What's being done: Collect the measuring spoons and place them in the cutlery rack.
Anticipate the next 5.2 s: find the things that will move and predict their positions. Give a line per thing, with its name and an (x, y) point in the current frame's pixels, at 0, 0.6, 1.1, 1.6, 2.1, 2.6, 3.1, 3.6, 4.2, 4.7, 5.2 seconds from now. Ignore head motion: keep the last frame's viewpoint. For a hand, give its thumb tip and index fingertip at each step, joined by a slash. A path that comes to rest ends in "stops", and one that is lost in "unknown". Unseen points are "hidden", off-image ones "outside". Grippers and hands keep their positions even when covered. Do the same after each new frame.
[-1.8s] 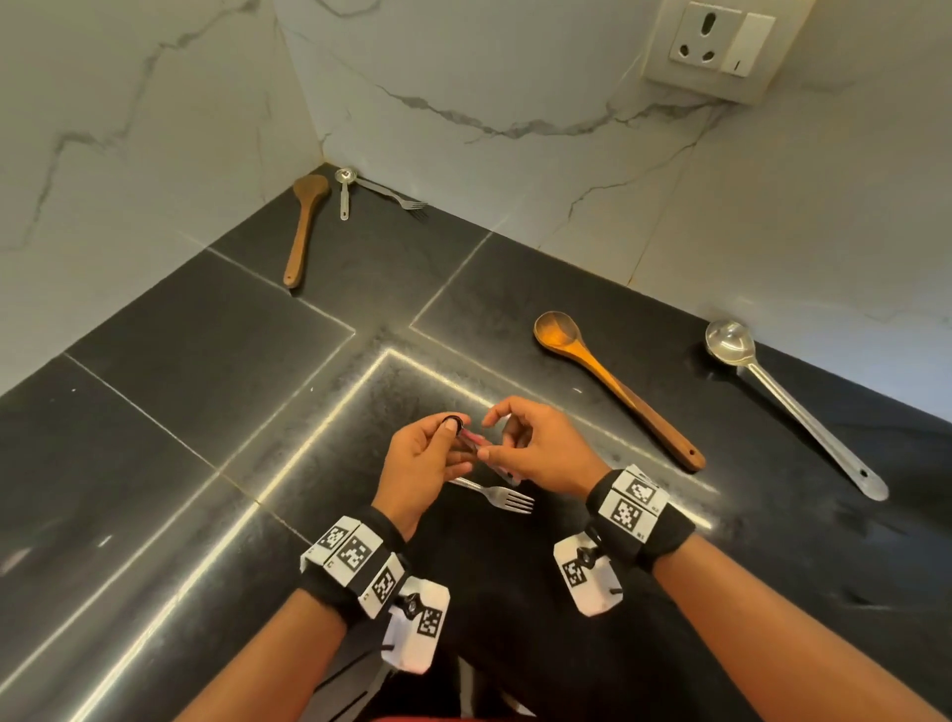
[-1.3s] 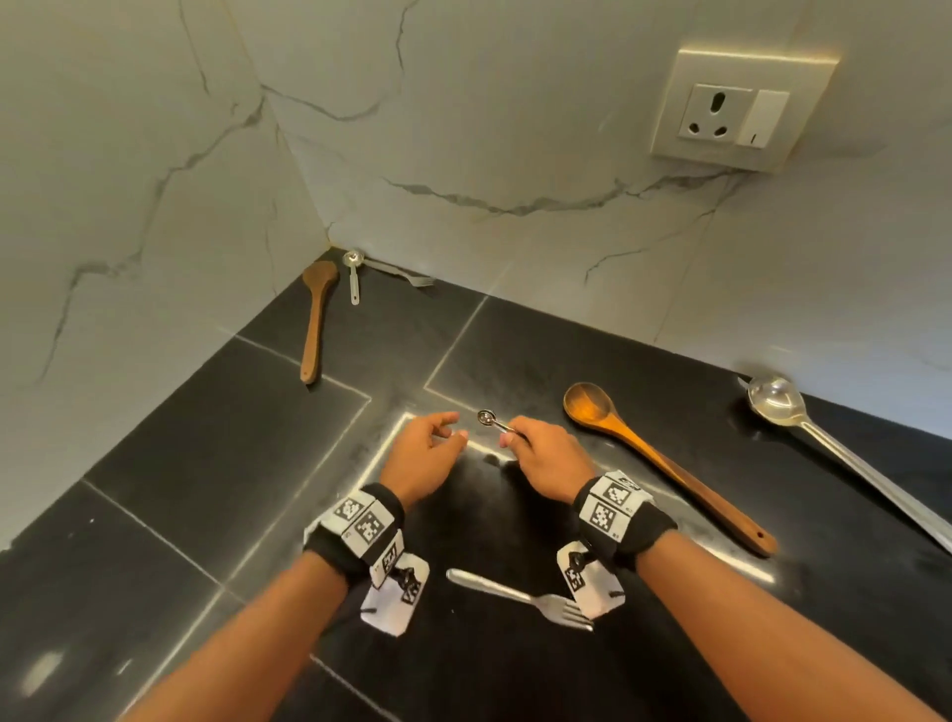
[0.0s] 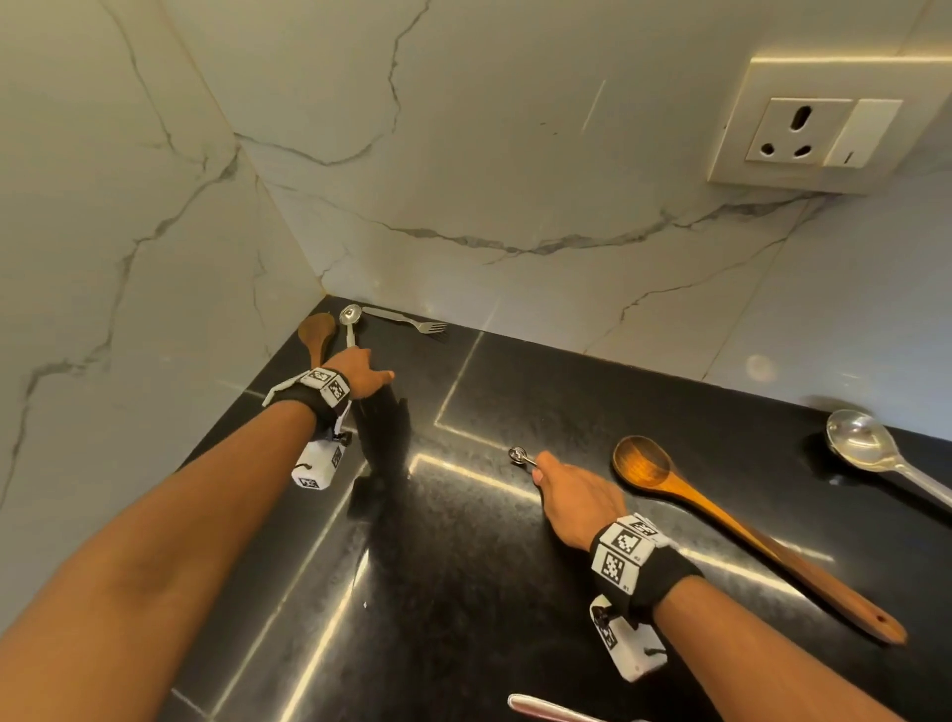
small steel measuring spoon: (534, 464) (532, 465) (534, 463) (571, 532) (694, 702) outside outside hidden hidden hidden hidden
larger steel measuring spoon: (350, 332) (409, 432) (426, 486) (533, 600) (704, 719) outside outside hidden hidden hidden hidden
left hand: (392, 369)/(365, 355) (425, 443)/(408, 428) (448, 481)/(419, 435) (518, 574)/(488, 548) (670, 692)/(635, 639) outside/(746, 714) outside outside unknown
right hand: (537, 471)/(545, 483) (535, 471)/(544, 479) (537, 468)/(547, 480) (580, 540)/(554, 553) (700, 684)/(660, 681) outside outside unknown

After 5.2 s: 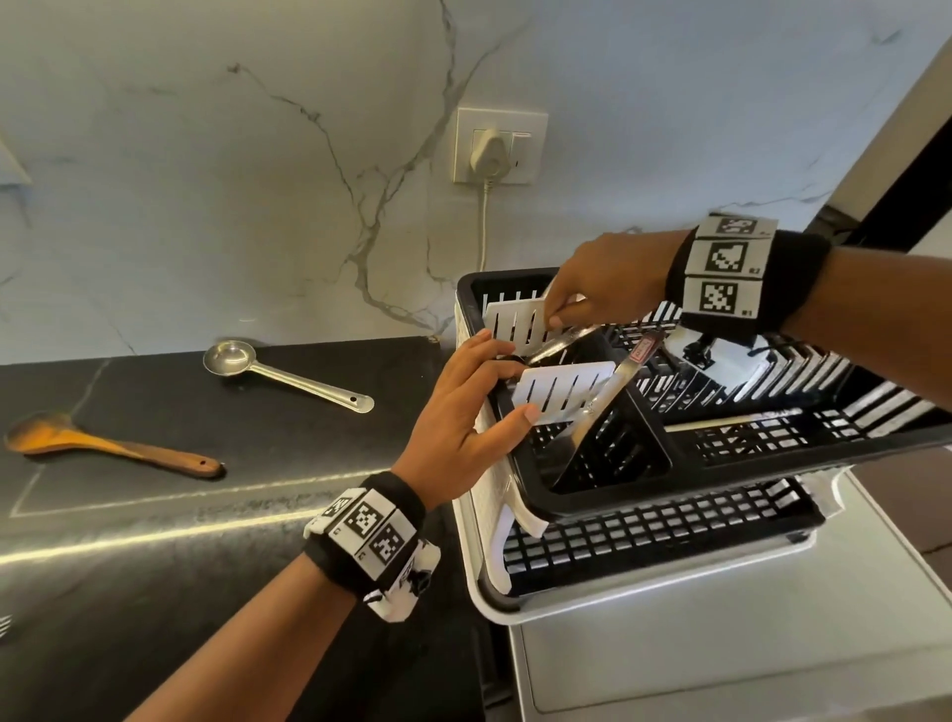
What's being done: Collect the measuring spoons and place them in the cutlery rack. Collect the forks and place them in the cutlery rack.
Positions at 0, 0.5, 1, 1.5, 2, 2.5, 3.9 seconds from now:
left hand: (529, 408)/(531, 377) (498, 420)/(489, 360) (44, 625)/(57, 588) outside outside outside outside
right hand: (544, 318)/(540, 329) (451, 282)/(447, 282) (168, 508)/(177, 497) (16, 602)/(21, 575) outside/(15, 564) outside outside

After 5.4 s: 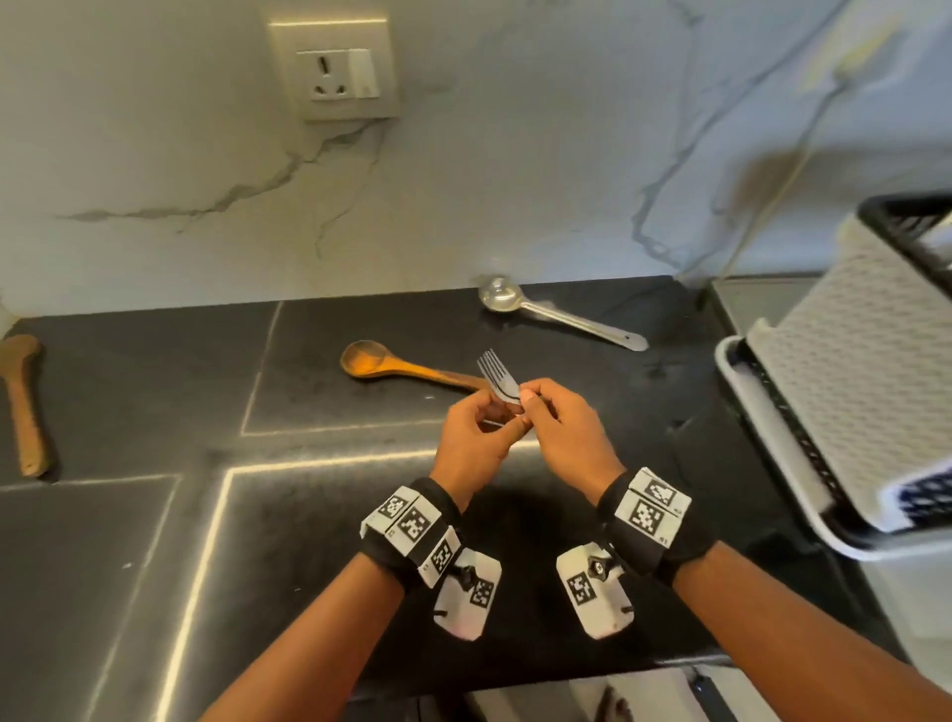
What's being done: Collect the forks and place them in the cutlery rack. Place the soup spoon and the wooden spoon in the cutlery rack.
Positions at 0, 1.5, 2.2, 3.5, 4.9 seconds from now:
steel fork: (519, 402) outside outside hidden hidden
steel fork: (516, 405) outside outside hidden hidden
large steel soup spoon: (564, 316) (564, 316) (564, 316) (547, 315) (388, 469)
orange wooden spoon: (428, 374) (428, 374) (428, 374) (428, 374) (403, 387)
left hand: (524, 415)/(523, 410) outside outside (467, 520)/(463, 454) (365, 459)/(364, 452)
right hand: (524, 392)/(508, 401) outside outside (572, 345)/(566, 310) (423, 405)/(419, 403)

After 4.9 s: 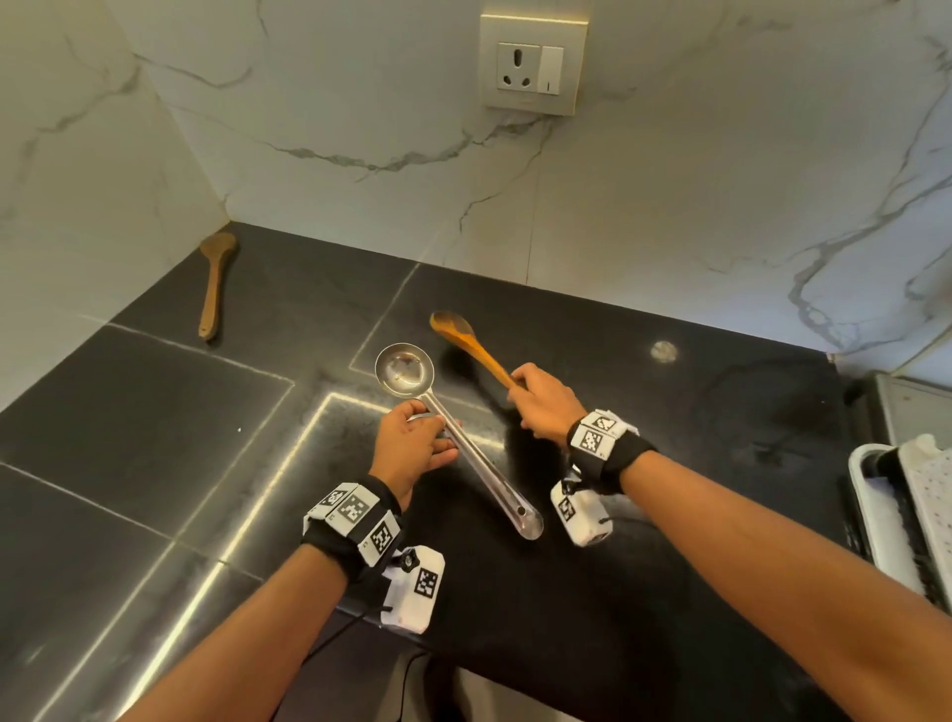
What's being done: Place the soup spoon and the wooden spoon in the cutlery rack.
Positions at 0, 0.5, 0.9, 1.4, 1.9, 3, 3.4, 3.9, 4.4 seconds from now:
large steel soup spoon: (457, 435) (440, 394) (417, 372) (403, 364) (399, 364) (477, 387) (551, 426) (665, 489) (810, 524)
orange wooden spoon: (495, 368) (444, 381) (420, 359) (413, 354) (413, 355) (493, 376) (563, 414) (668, 462) (811, 497)
brown flat wooden spoon: (213, 286) (213, 286) (213, 286) (205, 278) (194, 436) (439, 470) (531, 428) (668, 497) (814, 534)
left hand: (440, 418)/(442, 412) (444, 387)/(447, 388) (410, 361)/(412, 367) (246, 342)/(227, 343) (215, 387)/(194, 385) (431, 400)/(438, 377) (526, 416)/(535, 403) (655, 443)/(639, 440) (809, 478)/(774, 458)
right hand: (507, 391)/(505, 388) (466, 415)/(469, 403) (440, 397)/(436, 381) (427, 392)/(423, 379) (421, 391)/(423, 376) (489, 417)/(487, 411) (567, 462)/(569, 452) (704, 534)/(697, 493) (856, 568)/(844, 523)

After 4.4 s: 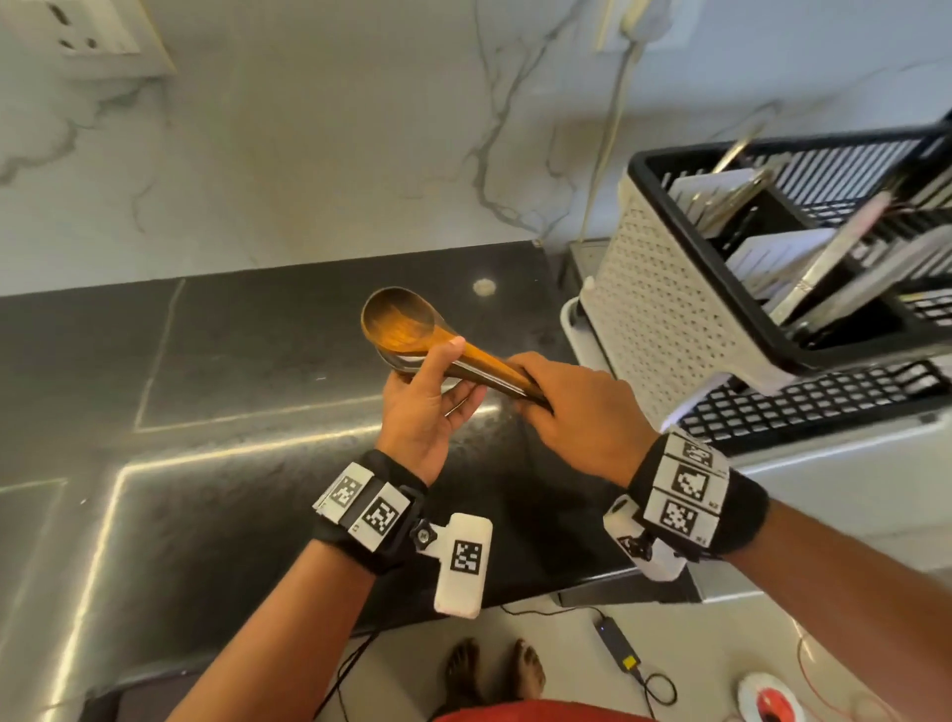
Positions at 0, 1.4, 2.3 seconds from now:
large steel soup spoon: (479, 380) (901, 171) (848, 208)
orange wooden spoon: (479, 359) (912, 142) (841, 199)
brown flat wooden spoon: (479, 386) (913, 175) (843, 212)
left hand: (465, 345)/(456, 340) (769, 254)/(709, 209) (760, 264)/(719, 228)
right hand: (516, 396)/(505, 367) (951, 165)/(948, 162) (872, 191)/(847, 180)

